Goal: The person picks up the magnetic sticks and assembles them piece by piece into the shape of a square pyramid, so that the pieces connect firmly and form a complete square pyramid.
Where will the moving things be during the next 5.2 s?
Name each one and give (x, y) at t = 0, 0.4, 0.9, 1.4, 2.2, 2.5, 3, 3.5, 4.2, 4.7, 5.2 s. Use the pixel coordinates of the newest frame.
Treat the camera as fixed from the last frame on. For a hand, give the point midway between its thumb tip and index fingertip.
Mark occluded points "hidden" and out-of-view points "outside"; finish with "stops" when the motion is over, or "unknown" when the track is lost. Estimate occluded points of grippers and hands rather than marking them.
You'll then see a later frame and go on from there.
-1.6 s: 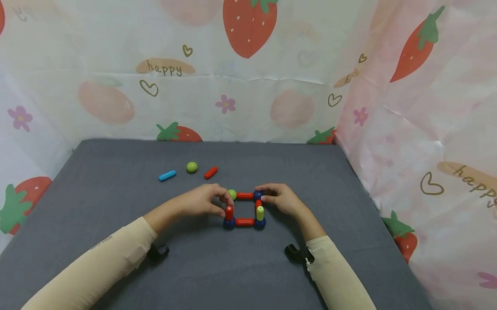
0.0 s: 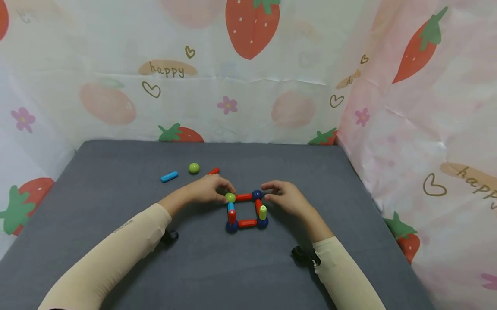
square frame of magnetic sticks and balls: (245, 210) (243, 209) (242, 208) (242, 204) (240, 200) stops
red magnetic stick: (232, 217) (233, 216) (235, 217) (247, 214) (255, 206) stops
yellow-green magnetic stick: (263, 212) (261, 208) (262, 205) (261, 191) (254, 181) stops
left hand: (231, 195) (227, 195) (226, 196) (223, 202) (224, 206) (225, 207) (206, 192) (183, 174) (177, 172) stops
right hand: (259, 190) (260, 204) (257, 207) (257, 194) (251, 184) stops

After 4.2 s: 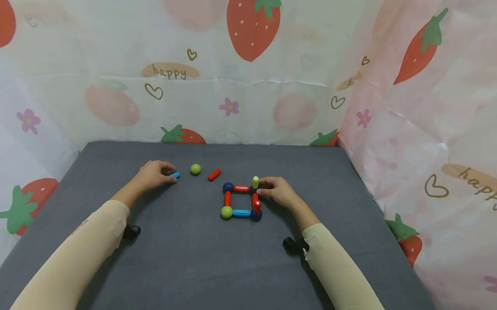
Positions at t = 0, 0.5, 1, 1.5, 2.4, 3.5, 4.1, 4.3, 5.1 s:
blue magnetic stick: (173, 176) (173, 176) (173, 174) (182, 176) (209, 189) (227, 203) stops
left hand: (179, 173) (179, 175) (180, 174) (187, 176) (212, 192) (227, 201) (227, 200) (223, 195) (228, 183)

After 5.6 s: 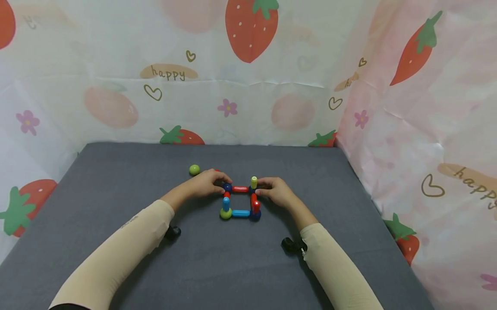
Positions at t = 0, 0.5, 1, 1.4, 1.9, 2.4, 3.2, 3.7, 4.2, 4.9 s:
blue magnetic stick: (226, 204) (227, 205) (228, 206) (229, 206) (238, 211) (252, 209) (262, 206) stops
red magnetic stick: (256, 207) (257, 207) (258, 207) (259, 205) (264, 200) (265, 188) (263, 182) stops
yellow-green magnetic stick: (254, 183) (254, 183) (254, 182) (254, 182) (248, 180) (240, 178) (236, 180) stops
left hand: (227, 185) (228, 186) (228, 186) (228, 186) (225, 194) (225, 201) (229, 208) (221, 192) (216, 174) (217, 174)
right hand: (251, 185) (256, 189) (255, 208) (254, 207) (258, 202) (258, 191) (256, 184) stops

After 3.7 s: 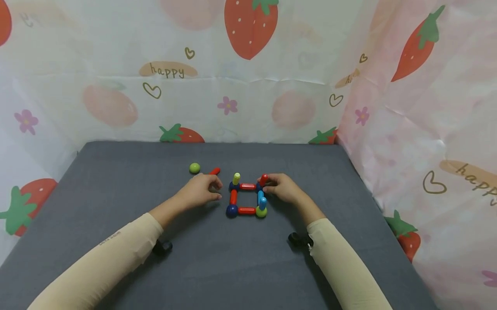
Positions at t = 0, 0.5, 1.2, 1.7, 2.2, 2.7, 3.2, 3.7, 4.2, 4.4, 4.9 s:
square frame of magnetic sticks and balls: (247, 199) (247, 199) (247, 199) (247, 199) (247, 199) (247, 199) (247, 199) (236, 201) (233, 203) stops
blue magnetic stick: (262, 203) (262, 203) (262, 203) (262, 203) (262, 203) (262, 203) (262, 203) (251, 206) stops
red magnetic stick: (215, 172) (215, 172) (216, 172) (217, 172) (218, 168) (210, 170) (210, 186) (213, 198) (214, 206) stops
red magnetic stick: (263, 180) (263, 180) (263, 180) (263, 180) (263, 180) (263, 180) (263, 180) (252, 182) stops
yellow-green magnetic stick: (236, 178) (236, 178) (236, 178) (236, 178) (236, 178) (236, 178) (236, 178) (225, 181) (221, 182) stops
left hand: (221, 190) (216, 172) (217, 172) (217, 173) (220, 169) (214, 169) (214, 186) (216, 196) (218, 202) stops
right hand: (256, 183) (256, 183) (257, 183) (256, 182) (256, 182) (256, 182) (253, 183) (246, 185) (244, 186) (243, 186) (253, 180)

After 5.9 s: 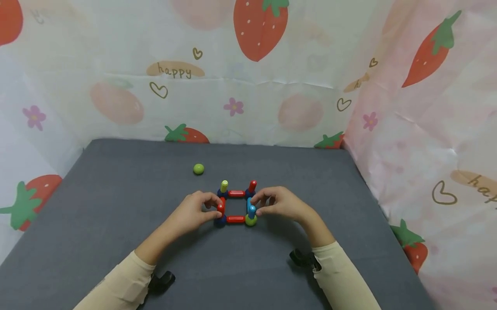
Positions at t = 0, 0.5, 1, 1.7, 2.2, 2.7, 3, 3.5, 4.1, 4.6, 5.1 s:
red magnetic stick: (221, 210) (222, 213) (223, 208) (229, 205) stops
left hand: (222, 207) (223, 210) (225, 206) (230, 203) (232, 203) (232, 204) (232, 204) (230, 201) (216, 185) (225, 183) (226, 185)
right hand: (251, 205) (247, 208) (245, 206) (244, 203) (242, 202) (241, 202) (241, 202) (242, 202) (254, 191) (254, 182) (250, 183)

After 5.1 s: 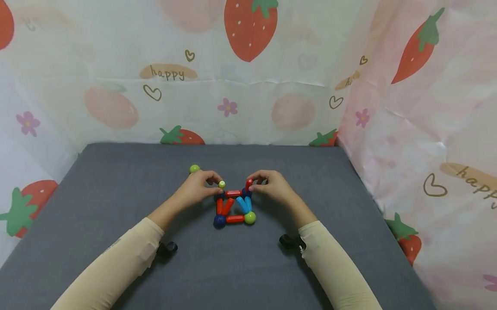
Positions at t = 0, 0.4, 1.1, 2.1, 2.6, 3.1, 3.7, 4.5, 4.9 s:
red magnetic stick: (248, 184) (246, 185) (241, 190) (238, 194) stops
yellow-green magnetic stick: (221, 185) (224, 187) (226, 191) (228, 194) stops
left hand: (222, 185) (224, 187) (226, 191) (228, 194) (228, 194) (228, 194) (228, 194) (216, 183) (204, 171)
right hand: (245, 182) (243, 183) (238, 188) (236, 192) (237, 193) (238, 193) (247, 198) (248, 213) (248, 213)

